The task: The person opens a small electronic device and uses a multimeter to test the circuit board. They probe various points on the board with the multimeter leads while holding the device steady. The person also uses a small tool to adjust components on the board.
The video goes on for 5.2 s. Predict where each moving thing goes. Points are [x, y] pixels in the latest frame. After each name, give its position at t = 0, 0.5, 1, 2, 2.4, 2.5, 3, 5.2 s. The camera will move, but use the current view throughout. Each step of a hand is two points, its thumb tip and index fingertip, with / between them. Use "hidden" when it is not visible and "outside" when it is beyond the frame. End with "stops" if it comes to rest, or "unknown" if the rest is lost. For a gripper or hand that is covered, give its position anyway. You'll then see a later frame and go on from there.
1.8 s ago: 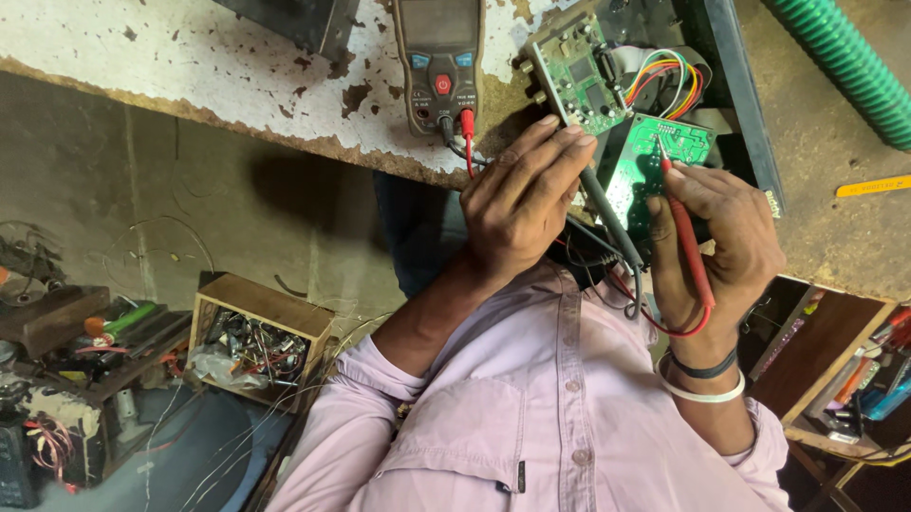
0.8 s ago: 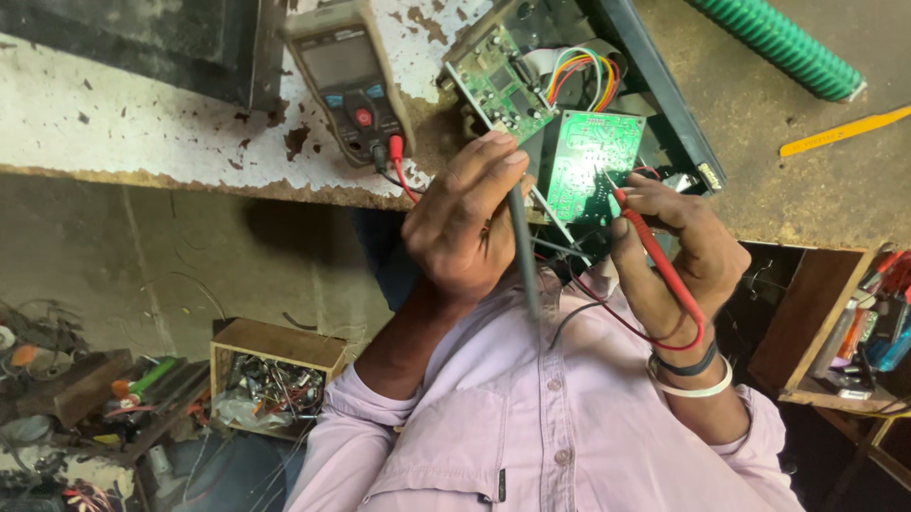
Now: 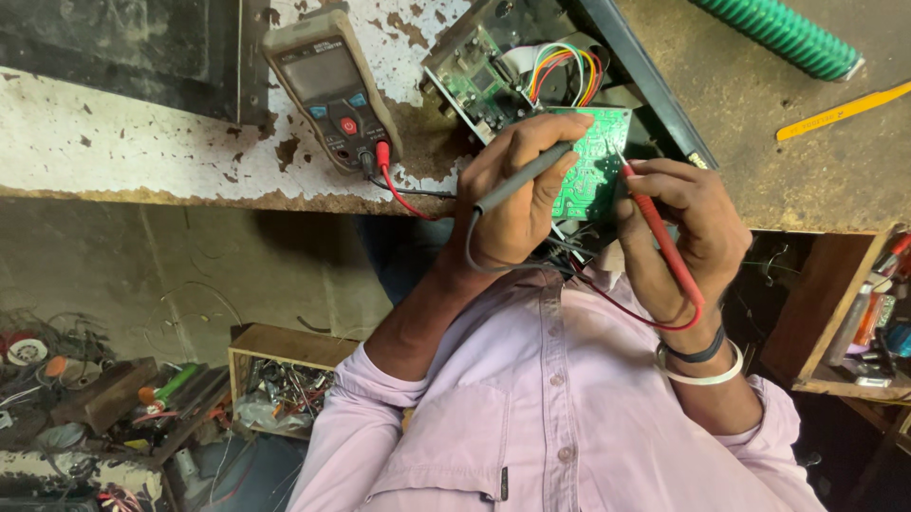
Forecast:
red multimeter probe: [660, 232] [682, 279] [665, 258] [638, 269] [659, 260] [658, 255] [640, 233] [622, 286]
black multimeter probe: [524, 175] [503, 209] [518, 211] [506, 197] [489, 202] [498, 193] [495, 179] hidden
green and brown circuit board: [591, 164] [591, 164] [591, 164] [597, 149] [593, 151] [596, 151] [590, 142] [590, 142]
left hand: [573, 151]/[571, 121] [557, 186]/[556, 160] [562, 191]/[560, 165] [553, 178]/[548, 153] [533, 182]/[525, 159] [538, 179]/[527, 159] [539, 173]/[531, 157] unknown
right hand: [627, 199]/[635, 187] [632, 235]/[634, 231] [629, 211]/[634, 204] [601, 223]/[604, 217] [622, 222]/[625, 209] [620, 220]/[624, 207] [588, 204]/[617, 198] [595, 269]/[601, 256]

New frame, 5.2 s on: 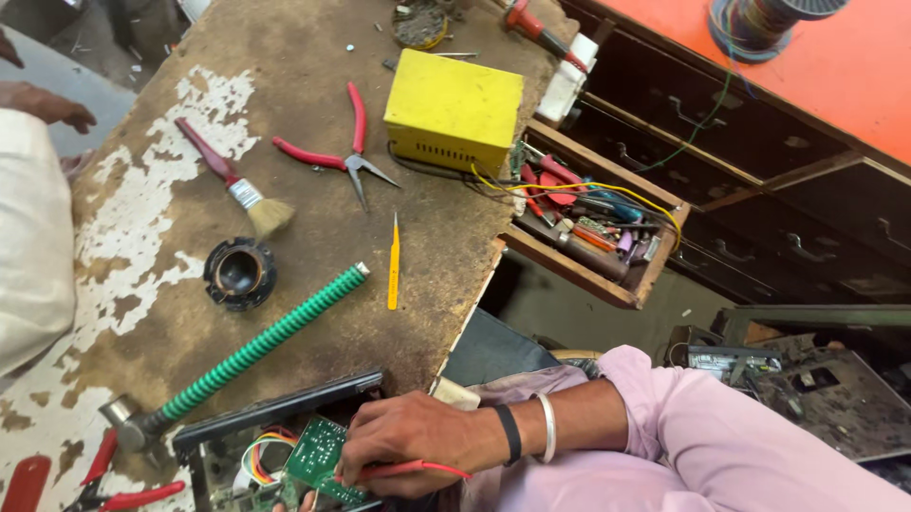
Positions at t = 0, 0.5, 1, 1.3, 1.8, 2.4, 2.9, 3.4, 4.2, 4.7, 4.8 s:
red multimeter probe: [391, 469] [388, 464] [391, 465] [423, 374] [361, 456] [394, 393] [387, 425] [370, 427] [368, 412] [342, 420] [337, 423]
black multimeter probe: hidden hidden hidden [316, 446] outside outside outside outside [284, 509] outside outside
green and brown circuit board: [323, 455] [323, 455] [323, 455] [323, 455] [323, 455] [323, 455] [323, 455] [323, 455] [284, 435] [263, 428] [257, 428]
right hand: [365, 488]/[357, 481] [366, 482]/[364, 474] [368, 477]/[372, 468] [371, 395]/[361, 385] [337, 469]/[338, 459] [367, 405]/[367, 379] [350, 438]/[349, 422] [341, 442]/[331, 432] [336, 430]/[318, 408] [311, 416]/[292, 404] [310, 417]/[287, 407]

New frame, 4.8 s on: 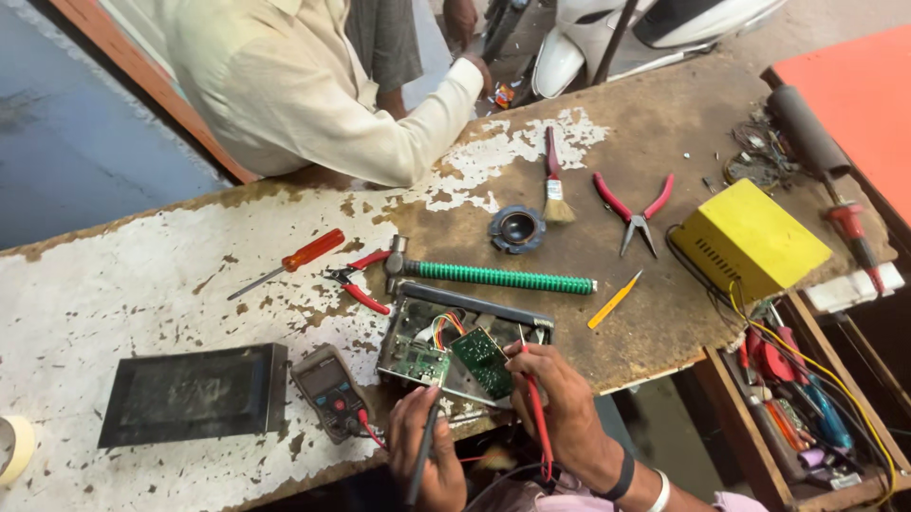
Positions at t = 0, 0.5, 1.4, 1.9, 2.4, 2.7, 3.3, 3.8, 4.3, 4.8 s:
red multimeter probe: [537, 405] [528, 450] [565, 405] [526, 413] [532, 414] [551, 423] [548, 422] [524, 390] [504, 445] [499, 444]
black multimeter probe: [424, 445] [408, 453] [414, 426] [416, 425] [417, 430] [417, 429] [414, 436] [410, 413] [427, 412] [439, 418]
green and brown circuit board: [484, 361] [487, 377] [478, 390] [477, 390] [474, 395] [479, 393] [478, 401] [474, 404] [488, 396] [488, 396]
left hand: [442, 416]/[432, 389] [421, 429]/[412, 396] [425, 407]/[418, 375] [427, 406]/[416, 377] [431, 403]/[416, 377] [428, 404]/[414, 376] [432, 402]/[418, 379] [431, 403]/[425, 389] [444, 405]/[437, 392] [454, 409]/[446, 391]
right hand: [516, 385]/[518, 364] [497, 448]/[490, 427] [528, 389]/[534, 378] [495, 426]/[492, 394] [504, 421]/[503, 398] [513, 416]/[515, 408] [517, 425]/[514, 405] [490, 395]/[489, 374] [481, 437]/[483, 419] [480, 436]/[472, 416]

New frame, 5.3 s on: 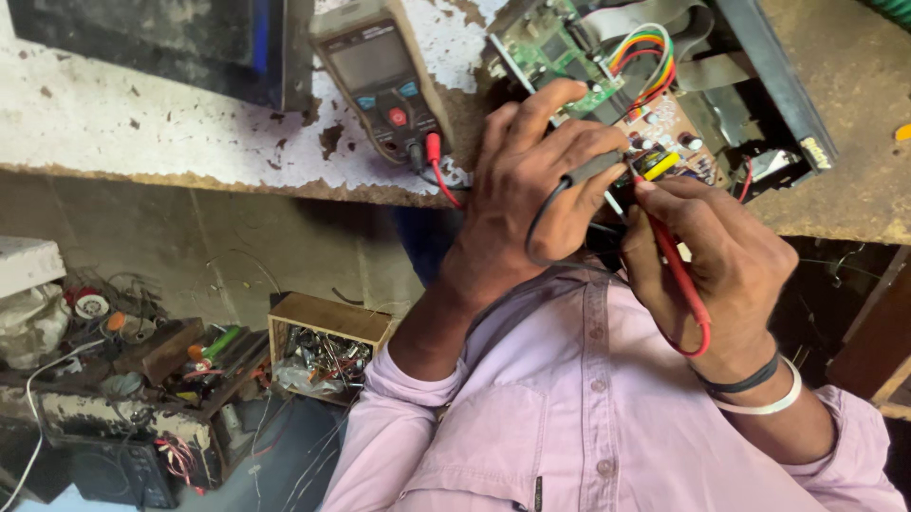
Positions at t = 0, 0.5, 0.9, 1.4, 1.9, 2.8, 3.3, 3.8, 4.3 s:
red multimeter probe: [672, 253] [676, 261] [679, 246] outside outside outside [770, 124] [735, 142] [736, 137]
black multimeter probe: [594, 166] [623, 140] [601, 139] [588, 187] [357, 230] [401, 250] [558, 173] [576, 166] [580, 165]
left hand: [618, 166]/[620, 135] [637, 152]/[623, 103] [619, 151]/[613, 134] [619, 146]/[623, 108] [366, 190]/[308, 157] [419, 166]/[383, 166] [592, 165]/[591, 137] [601, 168]/[599, 143] [600, 174]/[608, 146]
right hand: [636, 211]/[646, 191] [629, 201]/[653, 206] [648, 208]/[660, 203] outside outside outside [659, 142]/[672, 114] [649, 160]/[659, 129] [648, 150]/[654, 115]

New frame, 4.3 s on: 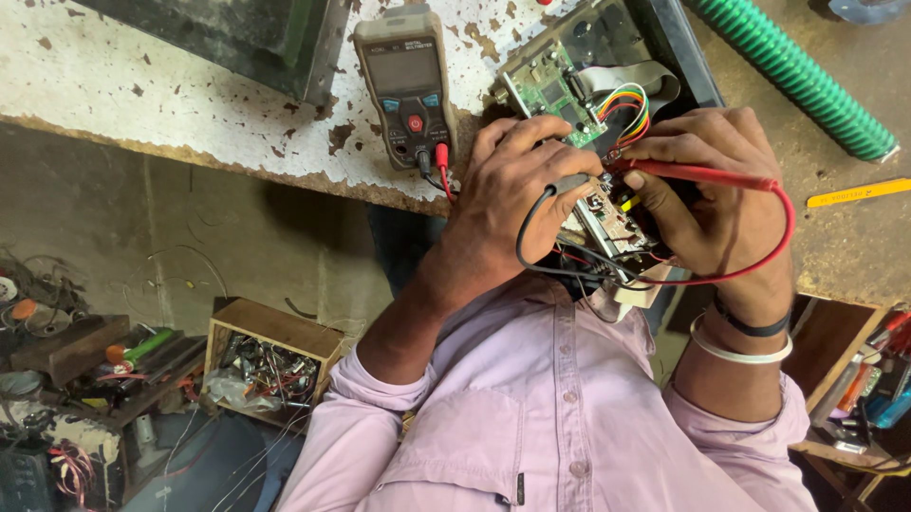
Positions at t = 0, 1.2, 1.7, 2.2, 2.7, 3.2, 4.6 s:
red multimeter probe: [693, 174] [703, 165] [890, 170] [860, 171] [789, 178] [721, 195] [716, 163]
left hand: [585, 193]/[594, 170] [582, 194]/[594, 177] [593, 183]/[596, 168] [588, 179]/[592, 159] [592, 173]/[594, 157] [599, 189]/[599, 173] [600, 197]/[604, 174]
right hand: [625, 177]/[633, 149] [646, 176]/[651, 157] [836, 160]/[821, 148] [773, 170]/[756, 164] [708, 179]/[698, 172] [658, 206]/[647, 178] [642, 176]/[675, 157]

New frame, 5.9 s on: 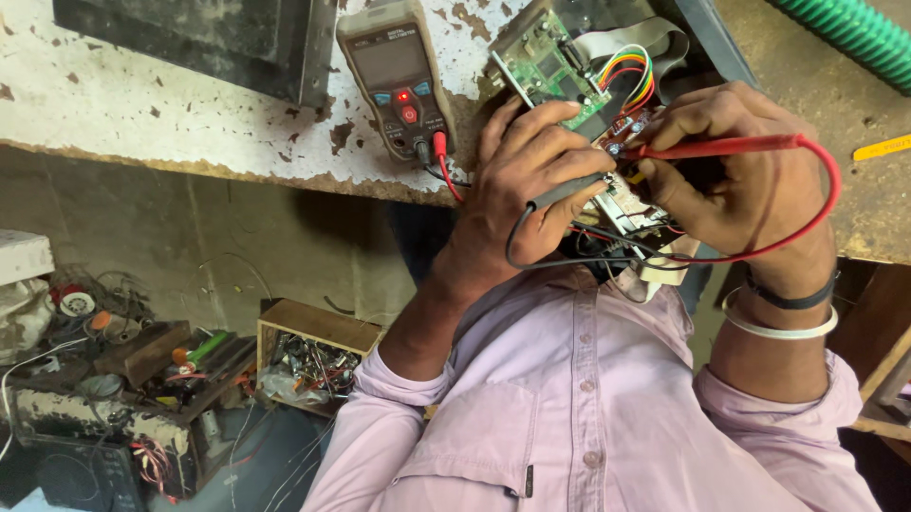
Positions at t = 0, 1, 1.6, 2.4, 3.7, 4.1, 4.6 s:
red multimeter probe: [716, 146] [709, 149] [708, 150] [715, 150] [779, 135] [776, 134] [761, 133]
black multimeter probe: [565, 189] [563, 171] [566, 172] [565, 173] [587, 140] [593, 139] [586, 139]
left hand: [600, 190]/[606, 163] [600, 175]/[600, 146] [600, 171]/[599, 149] [605, 166]/[608, 142] [644, 148]/[638, 126] stops
right hand: [646, 166]/[671, 143] [651, 166]/[664, 150] [654, 168]/[670, 151] [657, 168]/[670, 151] [718, 147]/[736, 124] [715, 146]/[732, 125] [702, 147]/[726, 122]

